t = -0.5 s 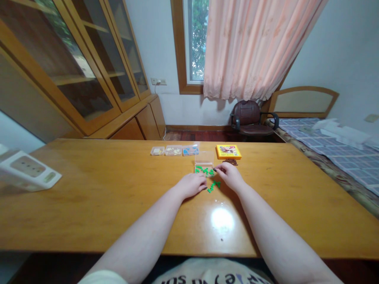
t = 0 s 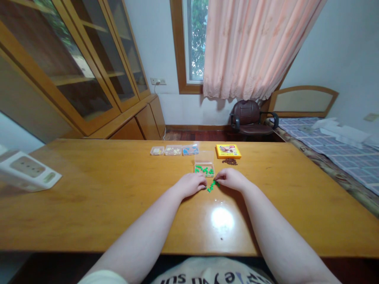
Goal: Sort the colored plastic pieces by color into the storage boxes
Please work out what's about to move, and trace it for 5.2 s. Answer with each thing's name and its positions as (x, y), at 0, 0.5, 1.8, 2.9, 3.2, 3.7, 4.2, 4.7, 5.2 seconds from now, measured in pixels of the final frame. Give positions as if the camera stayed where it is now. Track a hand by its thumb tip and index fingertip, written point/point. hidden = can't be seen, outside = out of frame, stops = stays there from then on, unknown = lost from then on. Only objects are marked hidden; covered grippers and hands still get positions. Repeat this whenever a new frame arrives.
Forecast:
left hand: (205, 187)/(205, 187) (204, 176)/(204, 177) (206, 187)/(206, 187) (205, 185)/(205, 185) (204, 185)/(203, 186) (200, 183)/(200, 181) (198, 185)/(197, 185) (200, 174)/(201, 174) (201, 188)/(201, 189)
right hand: (220, 182)/(215, 181) (218, 182)/(214, 183) (215, 171)/(212, 165) (216, 179)/(218, 181) (211, 180)/(210, 181) (211, 174)/(209, 174) (205, 185)/(203, 186) (208, 181)/(208, 181) (207, 182)/(208, 185)

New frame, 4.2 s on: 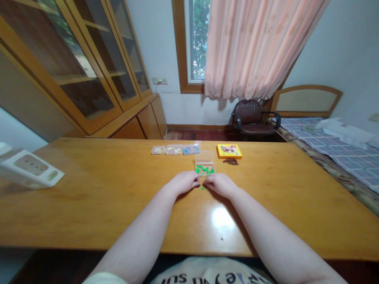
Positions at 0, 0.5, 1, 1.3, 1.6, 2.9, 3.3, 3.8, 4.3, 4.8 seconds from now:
small green plastic pieces: (214, 185) (214, 185) (214, 185) (214, 185) (214, 185) (206, 184) (206, 177) (205, 170) stops
left hand: (198, 184)/(197, 185) (200, 173)/(202, 173) (201, 188)/(201, 188) (201, 176)/(202, 176) (205, 176)/(207, 174) (206, 187)/(204, 184) (205, 185)/(204, 184) (203, 173)/(202, 169) (205, 178)/(205, 177) (215, 190)/(219, 184)
right hand: (206, 185)/(203, 186) (209, 181)/(208, 181) (208, 182)/(209, 184) (209, 175)/(209, 175) (218, 174)/(217, 174) (218, 181)/(218, 183) (216, 169)/(214, 167) (221, 178)/(219, 180) (219, 180)/(218, 181) (225, 172)/(225, 173)

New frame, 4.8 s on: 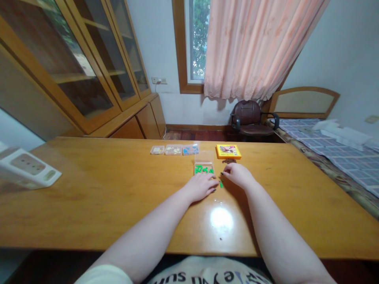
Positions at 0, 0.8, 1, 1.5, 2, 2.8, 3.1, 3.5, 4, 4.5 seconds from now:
clear plastic box for green pieces: (204, 169) (204, 169) (204, 169) (204, 169) (204, 169) (204, 169) (204, 169) (204, 169) (205, 163) (206, 152)
small green plastic pieces: (204, 170) (204, 170) (204, 170) (204, 170) (204, 170) (204, 170) (204, 170) (204, 168) (204, 163) (204, 152)
left hand: (215, 190)/(218, 184) (210, 186)/(211, 187) (209, 186)/(208, 186) (205, 179)/(204, 177) (205, 184)/(204, 183) (203, 174)/(196, 153) (201, 175)/(194, 152) (203, 182)/(205, 171) (205, 180)/(204, 164) (205, 178)/(199, 163)
right hand: (224, 173)/(224, 174) (223, 179)/(223, 181) (223, 179)/(223, 181) (223, 178)/(225, 179) (221, 178)/(221, 180) (211, 172)/(214, 158) (210, 176)/(216, 153) (210, 179)/(205, 172) (207, 174)/(208, 164) (204, 161)/(210, 154)

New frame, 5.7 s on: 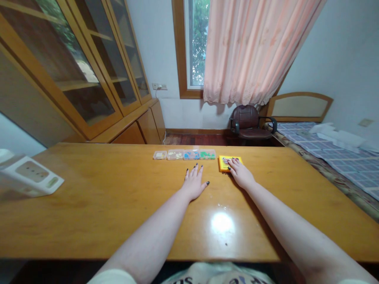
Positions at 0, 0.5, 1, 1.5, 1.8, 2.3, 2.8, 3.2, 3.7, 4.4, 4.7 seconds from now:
yellow hinged plastic box: (230, 163) (211, 178) (207, 175) (205, 173) (206, 174) (206, 173) (203, 169) stops
pile of small brown plastic pieces: (233, 167) (233, 167) (227, 190) (209, 196) (213, 203) stops
left hand: (208, 183)/(202, 167) (208, 193)/(205, 169) (203, 189)/(202, 169) (201, 186)/(199, 168) (201, 184)/(199, 167) (191, 166)/(190, 166) (194, 173)/(194, 162) (197, 175)/(199, 170) (205, 189)/(205, 189) (203, 187)/(202, 187) (200, 179)/(201, 177)
right hand: (230, 168)/(228, 161) (210, 186)/(207, 175) (231, 180)/(233, 172) (200, 202)/(211, 187) (212, 187)/(213, 180) (218, 165)/(216, 162) (215, 162)/(214, 161) (217, 165)/(216, 165) (212, 192)/(210, 193) (211, 192)/(210, 194) (216, 177)/(213, 176)

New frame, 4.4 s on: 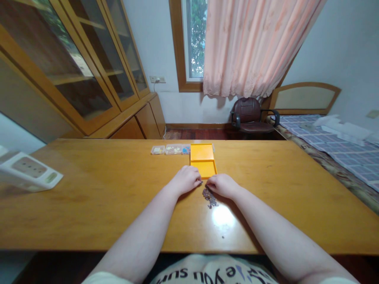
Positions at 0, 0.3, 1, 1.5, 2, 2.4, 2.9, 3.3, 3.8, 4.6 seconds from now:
left hand: (200, 181)/(199, 182) (197, 173)/(199, 171) (202, 188)/(203, 189) (201, 184)/(201, 185) (201, 190)/(203, 188) (199, 191)/(201, 191) (202, 185)/(202, 186) (199, 178)/(199, 176) (199, 186)/(198, 187) (199, 175)/(200, 175)
right hand: (209, 186)/(208, 188) (214, 172)/(211, 171) (207, 185)/(205, 187) (207, 186)/(205, 187) (212, 174)/(210, 173) (212, 187)/(209, 188) (211, 188)/(208, 189) (213, 187)/(211, 187) (212, 177)/(212, 177) (210, 181)/(209, 182)

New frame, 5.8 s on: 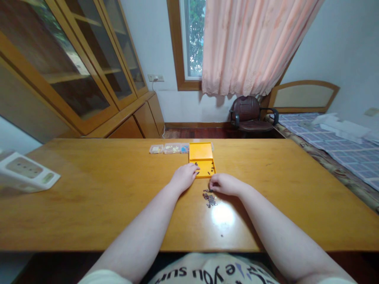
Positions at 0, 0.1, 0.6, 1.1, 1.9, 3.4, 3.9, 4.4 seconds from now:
left hand: (198, 173)/(200, 171) (200, 177)/(202, 176) (203, 189)/(203, 190) (195, 171)/(197, 169) (200, 191)/(202, 191) (206, 189)/(205, 187) (205, 189)/(204, 189) (202, 181)/(201, 181)
right hand: (213, 188)/(211, 191) (212, 184)/(211, 186) (211, 190)/(209, 191) (209, 190)/(207, 192) (209, 193)/(206, 193) (211, 187)/(207, 188) (210, 184)/(208, 186) (211, 183)/(209, 184)

